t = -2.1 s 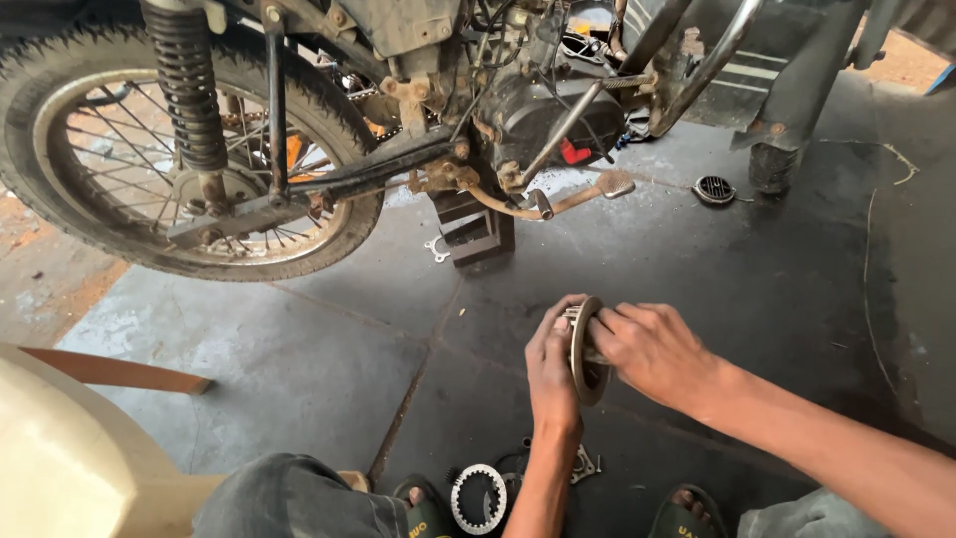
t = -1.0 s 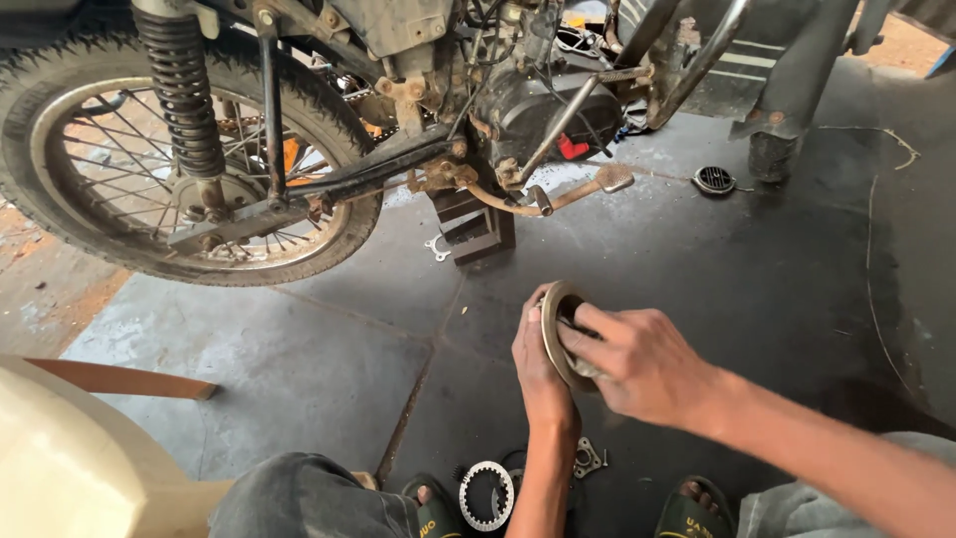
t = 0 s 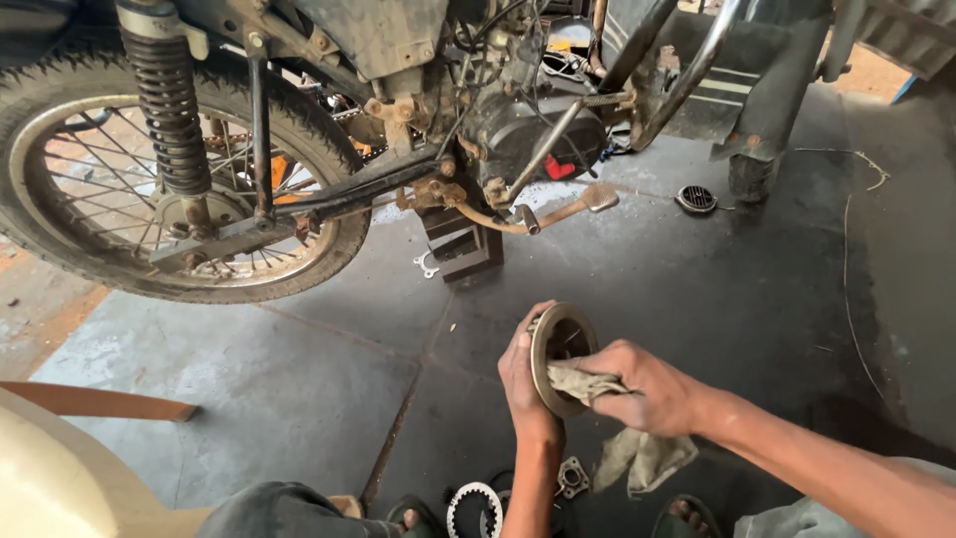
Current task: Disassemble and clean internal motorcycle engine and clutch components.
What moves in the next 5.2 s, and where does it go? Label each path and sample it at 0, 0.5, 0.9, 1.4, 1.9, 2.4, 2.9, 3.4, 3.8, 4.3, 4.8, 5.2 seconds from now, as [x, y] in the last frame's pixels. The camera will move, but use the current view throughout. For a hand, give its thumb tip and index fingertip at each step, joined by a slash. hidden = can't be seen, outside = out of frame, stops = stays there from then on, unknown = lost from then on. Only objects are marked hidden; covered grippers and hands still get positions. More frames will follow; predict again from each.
round metal clutch hub: [563, 359] [569, 353] [566, 363] [561, 356] [564, 368] [583, 382] [571, 367] [578, 378] [563, 363] [578, 374] [573, 373] [558, 368]
dirty grey rag: [627, 426] [582, 370] [624, 437] [574, 386] [591, 405] [624, 437] [594, 394] [643, 449] [686, 331] [617, 377] [677, 372] [601, 392]
left hand: [523, 330]/[553, 305] [535, 327]/[567, 310] [533, 359]/[556, 315] [525, 335]/[553, 314] [517, 349]/[548, 320] [540, 351]/[572, 331] [526, 360]/[549, 322] [549, 358]/[565, 328] [504, 349]/[544, 318] [534, 368]/[561, 321] [543, 370]/[559, 323] [514, 360]/[543, 314]
right hand: [603, 399]/[549, 371] [583, 376]/[563, 357] [597, 394]/[587, 396] [581, 392]/[548, 348] [599, 412]/[550, 379] [589, 409]/[560, 398] [609, 401]/[552, 354] [602, 410]/[585, 415] [687, 298]/[644, 298] [628, 403]/[596, 364] [601, 434]/[590, 409] [608, 423]/[566, 392]

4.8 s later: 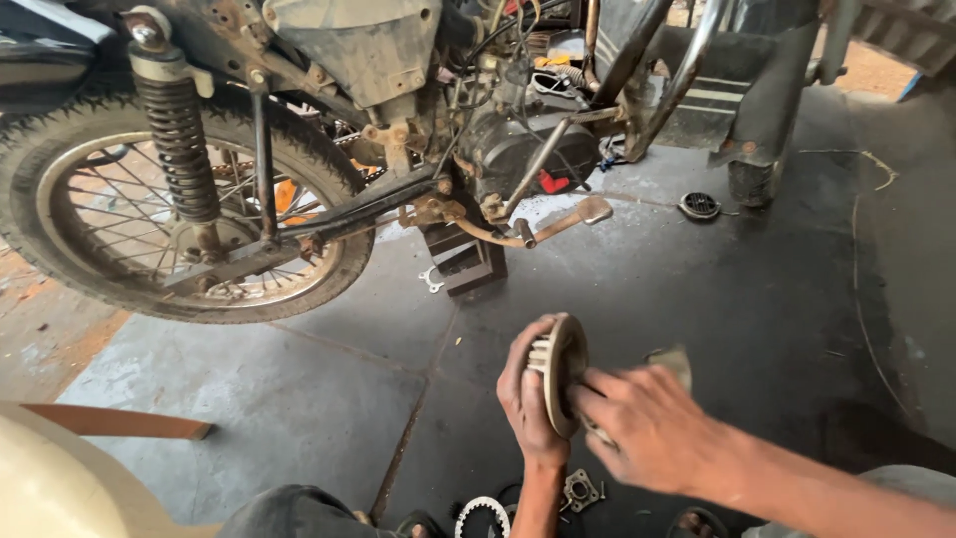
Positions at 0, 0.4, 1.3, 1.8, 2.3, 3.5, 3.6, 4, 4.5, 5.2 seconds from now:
round metal clutch hub: [562, 374] [547, 369] [570, 368] [582, 375] [585, 384] [585, 376] [577, 371] [563, 370] [587, 380] [555, 362]
dirty grey rag: [665, 371] [593, 393] [615, 366] [590, 365] [625, 438] [661, 374] [671, 357] [641, 434] [649, 378] [623, 408]
left hand: [531, 371]/[549, 326] [503, 362]/[533, 317] [518, 350]/[554, 323] [533, 346]/[569, 327] [540, 352]/[573, 332] [526, 351]/[570, 319] [517, 352]/[558, 317] [504, 356]/[543, 315] [525, 360]/[565, 324] [496, 356]/[528, 330]
right hand: [592, 434]/[581, 409] [600, 423]/[558, 393] [588, 375]/[573, 356] [612, 385]/[566, 358] [605, 410]/[584, 395] [638, 328]/[615, 304] [656, 326]/[634, 300] [646, 403]/[617, 391] [652, 358]/[627, 346] [684, 280]/[694, 309]

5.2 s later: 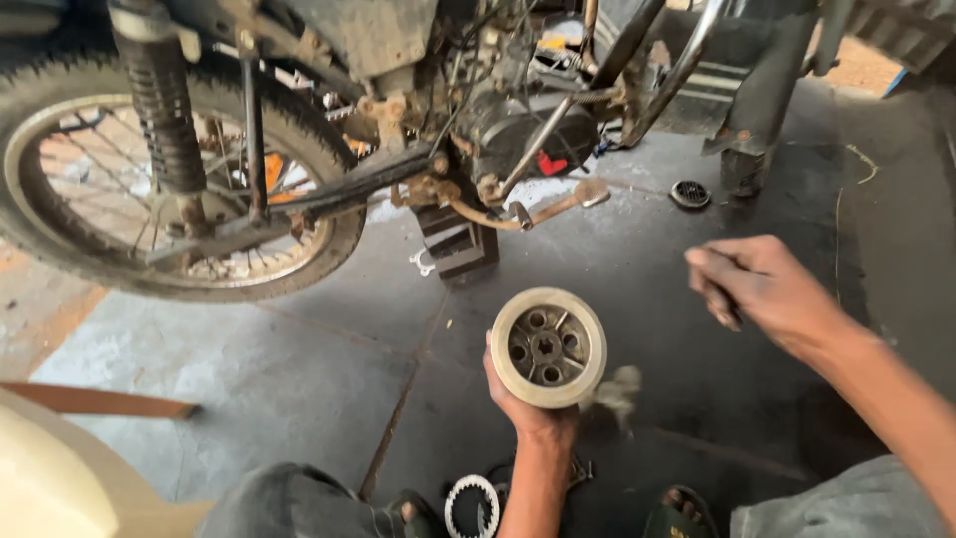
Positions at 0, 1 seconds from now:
round metal clutch hub: [548, 347] [550, 367]
left hand: [488, 341]/[522, 314] [511, 353]/[542, 340]
right hand: [680, 265]/[689, 294] [641, 333]/[635, 329]

